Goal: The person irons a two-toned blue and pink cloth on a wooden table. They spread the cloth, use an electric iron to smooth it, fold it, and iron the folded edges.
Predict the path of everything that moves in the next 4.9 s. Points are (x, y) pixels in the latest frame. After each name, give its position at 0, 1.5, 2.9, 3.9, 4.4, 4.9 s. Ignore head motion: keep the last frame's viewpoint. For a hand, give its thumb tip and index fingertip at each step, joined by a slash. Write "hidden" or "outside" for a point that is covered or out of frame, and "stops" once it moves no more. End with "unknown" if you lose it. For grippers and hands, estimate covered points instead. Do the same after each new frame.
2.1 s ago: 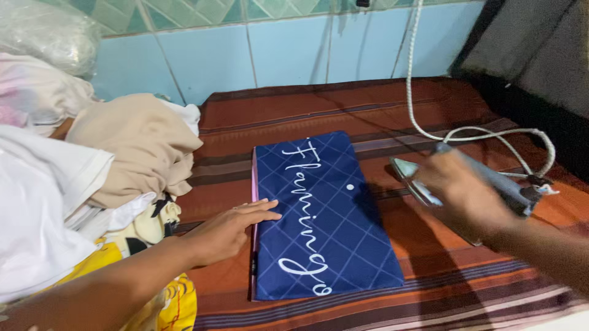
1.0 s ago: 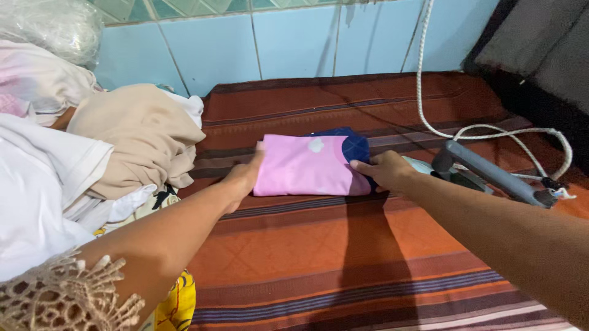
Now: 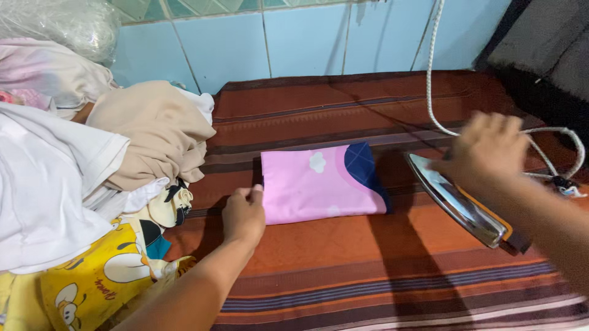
blue and pink cloth: (322, 183) (312, 170) (326, 184) (339, 187) stops
grey electric iron: (471, 200) (324, 208) (463, 173) (471, 165) (467, 167) (364, 197)
left hand: (260, 186)/(255, 196) (266, 213)/(257, 217) (275, 169)/(266, 173) (265, 144)/(279, 172) (285, 189)/(277, 196) (283, 196)/(276, 197)
right hand: (430, 163)/(476, 139) (300, 202)/(329, 196) (428, 145)/(463, 145) (413, 201)/(406, 201) (436, 135)/(470, 144) (337, 181)/(362, 169)

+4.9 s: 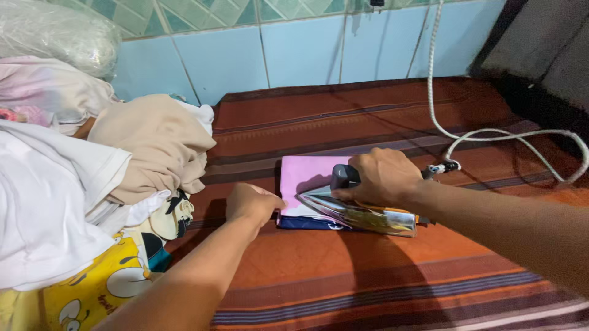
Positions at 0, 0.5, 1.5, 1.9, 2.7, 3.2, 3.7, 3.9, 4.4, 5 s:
grey electric iron: (365, 204) (382, 183) (351, 212) (319, 201) (417, 213) (406, 196) (371, 178) (357, 179) (337, 197) (369, 218)
left hand: (284, 205)/(278, 206) (284, 194)/(279, 200) (282, 213)/(283, 223) (238, 204)/(233, 207) (276, 181)/(274, 184) (297, 158)/(292, 163) (294, 161)/(291, 162) (291, 166)/(281, 160) (261, 194)/(253, 186) (264, 183)/(261, 186)
right hand: (339, 189)/(363, 177) (347, 172)/(375, 163) (320, 210)/(341, 189) (289, 202)/(311, 183) (377, 186)/(409, 186) (375, 180)/(397, 172) (342, 168)/(366, 160) (328, 170)/(351, 159) (308, 196)/(329, 179) (339, 214)/(356, 201)

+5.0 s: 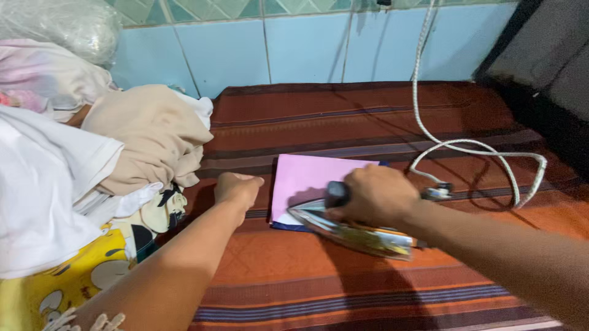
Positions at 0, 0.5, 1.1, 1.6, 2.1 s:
grey electric iron: (361, 222) (375, 220) (320, 177) (376, 175) (414, 192)
left hand: (261, 181)/(257, 183) (273, 187)/(269, 187) (249, 190)/(236, 177) (280, 175)/(273, 174) (293, 160)/(285, 167)
right hand: (331, 216)/(350, 204) (344, 214)/(366, 198) (292, 171)/(320, 161) (345, 154)/(370, 146) (384, 166)/(413, 167)

